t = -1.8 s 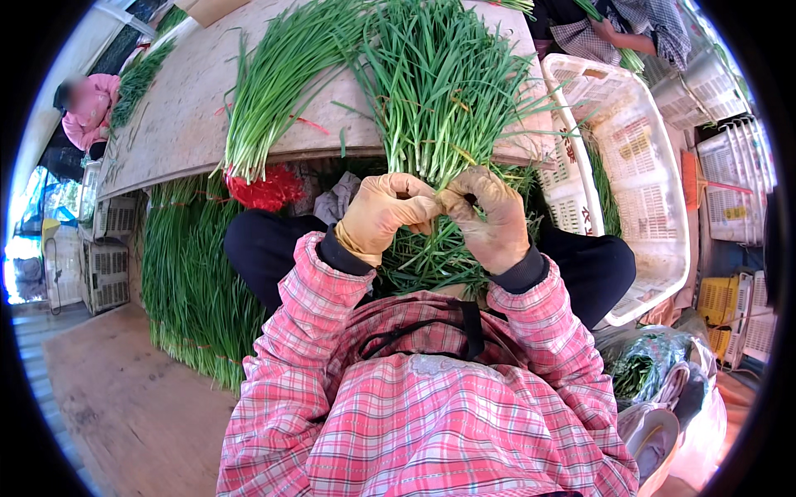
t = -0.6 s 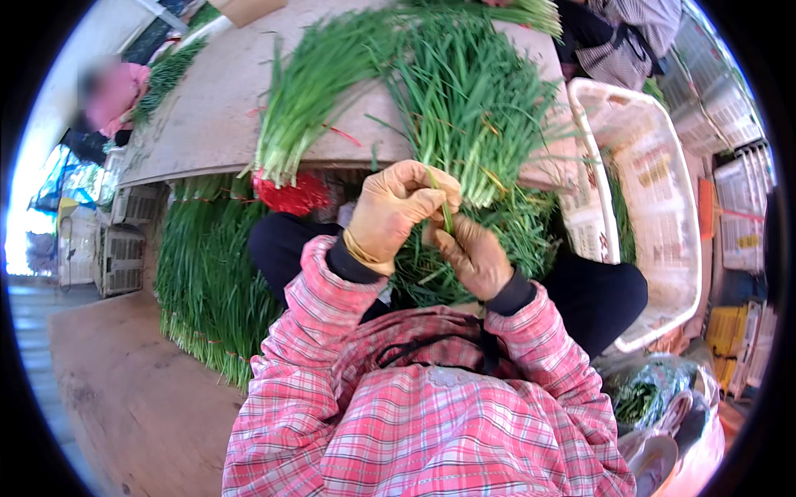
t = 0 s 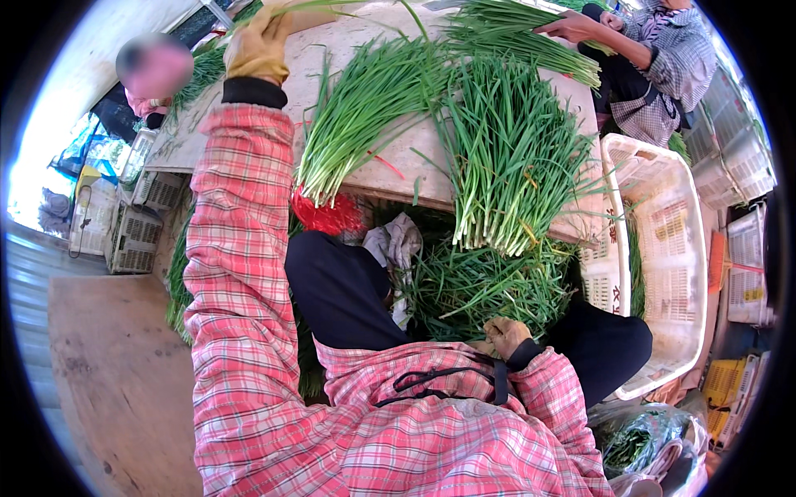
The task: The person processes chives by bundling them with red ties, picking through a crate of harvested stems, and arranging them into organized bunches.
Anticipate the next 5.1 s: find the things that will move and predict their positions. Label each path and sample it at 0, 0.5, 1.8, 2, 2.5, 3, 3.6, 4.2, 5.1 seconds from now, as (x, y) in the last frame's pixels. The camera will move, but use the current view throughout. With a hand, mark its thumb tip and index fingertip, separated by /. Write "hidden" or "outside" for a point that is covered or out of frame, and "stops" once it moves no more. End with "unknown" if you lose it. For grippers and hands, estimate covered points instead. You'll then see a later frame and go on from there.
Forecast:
single chive stalk: (354, 2) (331, 146) hidden hidden hidden hidden hidden hidden hidden
single chive stalk: hidden hidden (430, 297) (409, 282) (246, 146) (334, 130) hidden hidden hidden
large bunch of chives: (529, 162) (529, 162) (529, 162) (529, 162) (529, 162) (529, 162) (529, 162) (534, 164) (550, 180)
loose bunch of chives: (475, 152) (475, 152) (475, 152) (475, 152) (475, 152) (475, 152) (475, 152) (488, 145) (497, 154)
left hand: (285, 16)/(286, 9) (302, 165)/(301, 155) (431, 288)/(437, 298) (411, 286)/(418, 295) (237, 159)/(277, 146) (324, 146)/(321, 136) (451, 195)/(440, 179) (496, 218)/(500, 211) (493, 226)/(496, 220)
right hand: (488, 328)/(491, 328) (485, 332)/(489, 327) (496, 340)/(489, 341) (543, 312)/(532, 311) (503, 323)/(496, 322) (512, 325)/(505, 325) (556, 239)/(550, 239) (512, 209)/(516, 206) (529, 233)/(533, 221)

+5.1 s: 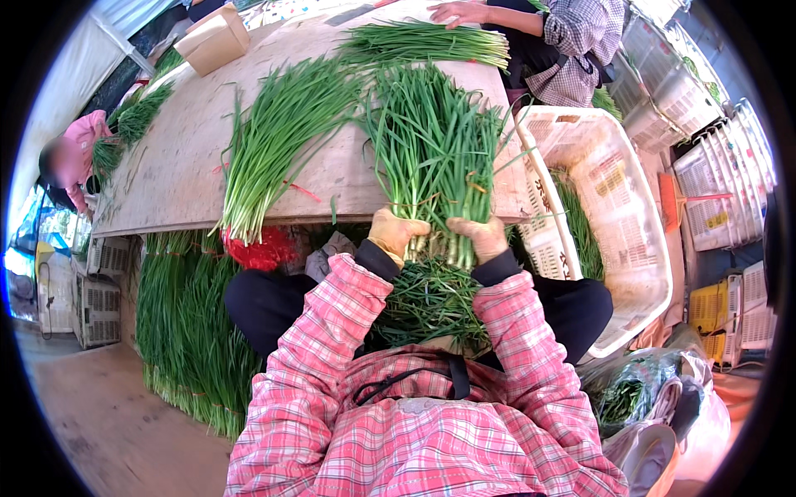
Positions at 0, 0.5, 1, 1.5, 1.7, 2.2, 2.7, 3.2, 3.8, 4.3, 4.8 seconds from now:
large bunch of chives: (466, 168) (463, 164) (608, 147) (471, 242) (498, 257) (509, 110) (492, 58) (444, 66) (434, 93) (319, 146) (282, 193)
loose bunch of chives: (408, 155) (405, 155) (389, 146) (390, 161) stops
left hand: (417, 226)/(419, 219) (424, 231)/(428, 224) (377, 222)/(376, 215) (466, 272)/(483, 274) (486, 240)/(503, 242) (548, 178)/(548, 140) (532, 120)/(531, 80) (497, 34)/(510, 40) (471, 22)/(478, 50) (247, 30)/(253, 44) (179, 63)/(179, 103)
right hand: (452, 224)/(455, 212) (449, 227)/(446, 220) (640, 231)/(611, 217) (490, 350)/(486, 322) (491, 366)/(497, 326) (518, 217)/(543, 150) (492, 119)/(507, 70) (485, 121)/(528, 76) (516, 276)/(541, 244) (454, 245)/(450, 223) (418, 291)/(429, 216)

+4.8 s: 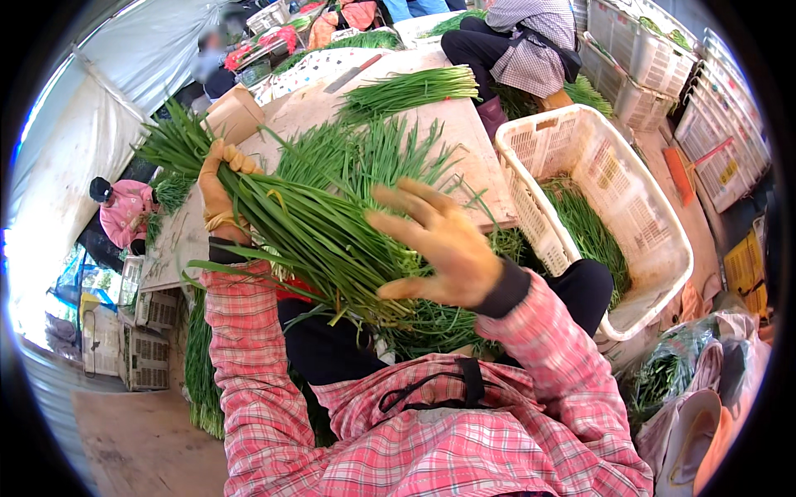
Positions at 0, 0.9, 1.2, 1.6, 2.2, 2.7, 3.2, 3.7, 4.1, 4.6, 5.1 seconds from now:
large bunch of chives: (305, 230) (298, 268) (284, 293) (298, 275) (296, 287) (297, 293) (316, 294) (306, 297) (322, 292) (316, 283) (318, 279)
left hand: (218, 139)/(222, 165) (192, 174)/(197, 202) (168, 207)/(176, 230) (196, 210)/(205, 230) (187, 246)/(199, 260) (185, 252)/(197, 269) (192, 248)/(205, 265) (180, 250)/(193, 272) (201, 234)/(211, 255) (200, 233)/(209, 251) (220, 214)/(227, 230)
right hand: (399, 278)/(392, 218) (359, 256)/(349, 218) (429, 317)/(428, 331) (402, 290)/(402, 261) (456, 297)/(444, 284) (452, 308)/(456, 299) (442, 299)/(448, 296) (464, 301)/(465, 294) (425, 284)/(423, 285) (434, 289)/(429, 287) (416, 303)/(413, 300)

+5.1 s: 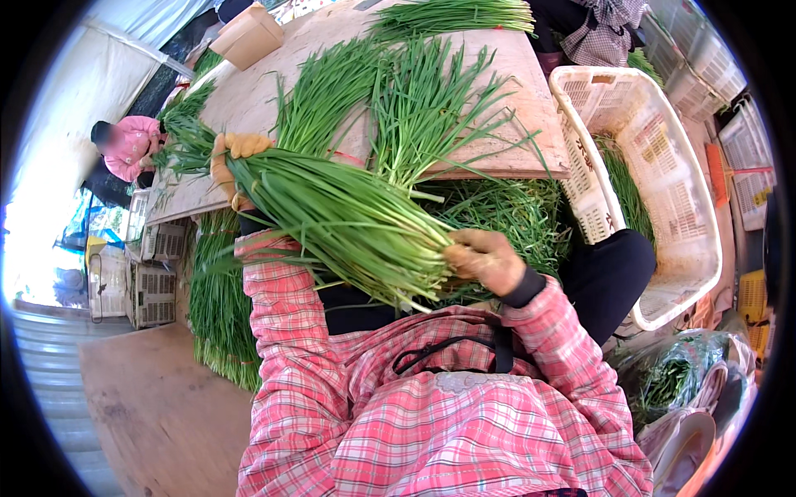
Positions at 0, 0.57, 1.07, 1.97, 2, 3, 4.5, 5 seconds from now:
large bunch of chives: (333, 214) (346, 188) (348, 175) (369, 176) (369, 177) (362, 164) (327, 201) (317, 206)
left hand: (217, 140)/(226, 157) (242, 115)/(252, 129) (237, 114)/(244, 123) (265, 115)/(280, 116) (265, 117)/(280, 117) (268, 128)/(284, 127) (236, 203)/(239, 196) (210, 200)/(224, 197)
right hand: (450, 252)/(444, 246) (429, 225)/(437, 208) (446, 228)/(448, 207) (486, 198)/(497, 200) (496, 203)/(507, 206) (429, 210)/(445, 185) (497, 245)/(508, 209) (441, 238)/(452, 214)

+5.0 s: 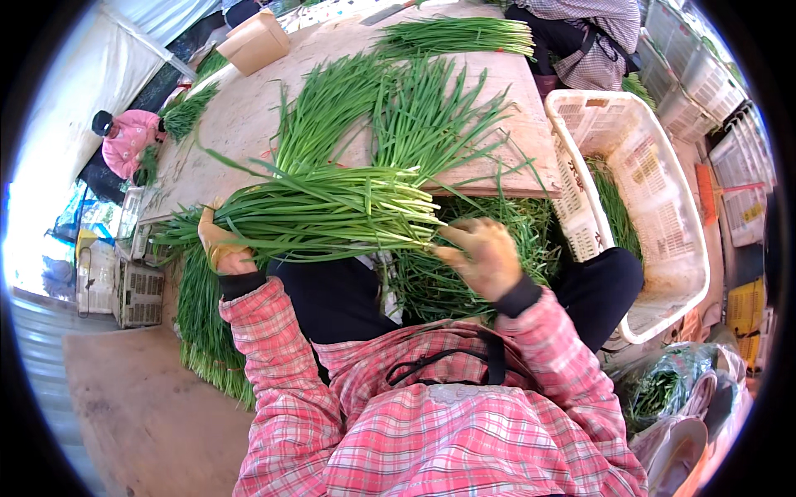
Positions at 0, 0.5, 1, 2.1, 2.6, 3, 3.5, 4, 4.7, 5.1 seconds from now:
large bunch of chives: (317, 215) (316, 224) (316, 228) (311, 235) (310, 241) (317, 239) (308, 251) (296, 265) (303, 262) (305, 259)
left hand: (212, 201)/(227, 199) (201, 217)/(211, 219) (197, 224)/(206, 219) (203, 221)/(209, 226) (204, 223)/(210, 227) (211, 223)/(218, 223) (204, 240)/(210, 242) (191, 246)/(200, 256) (202, 234)/(211, 241) (205, 227)/(217, 230)
right hand: (439, 251)/(450, 228) (493, 258)/(498, 256) (452, 213)/(458, 208) (394, 274)/(389, 240) (511, 250)/(517, 242) (396, 255)/(390, 245) (436, 270)/(434, 239) (446, 271)/(442, 265) (464, 219)/(465, 211) (384, 271)/(382, 263)

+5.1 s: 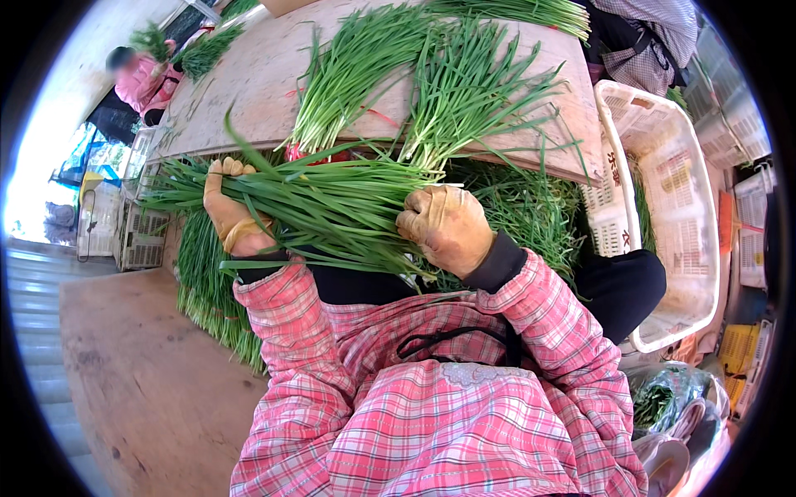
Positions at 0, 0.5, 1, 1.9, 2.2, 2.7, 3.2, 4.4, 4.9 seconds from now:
large bunch of chives: (323, 209) (343, 210) (323, 207) (323, 213) (329, 206) (330, 207) (338, 213) (330, 219) (331, 218)
left hand: (214, 166)/(227, 170) (235, 151)/(244, 158) (210, 182)/(221, 182) (215, 182)/(222, 187) (213, 187)/(220, 190) (213, 188)/(218, 192) (218, 191)/(228, 197) (217, 181)/(224, 193) (216, 185)/(222, 197)
right hand: (415, 232)/(413, 223) (444, 187)/(449, 187) (485, 248)/(476, 236) (427, 247)/(426, 235) (508, 261)/(508, 258) (424, 229)/(427, 217) (478, 243)/(480, 239) (457, 246)/(453, 238) (440, 240)/(445, 222)

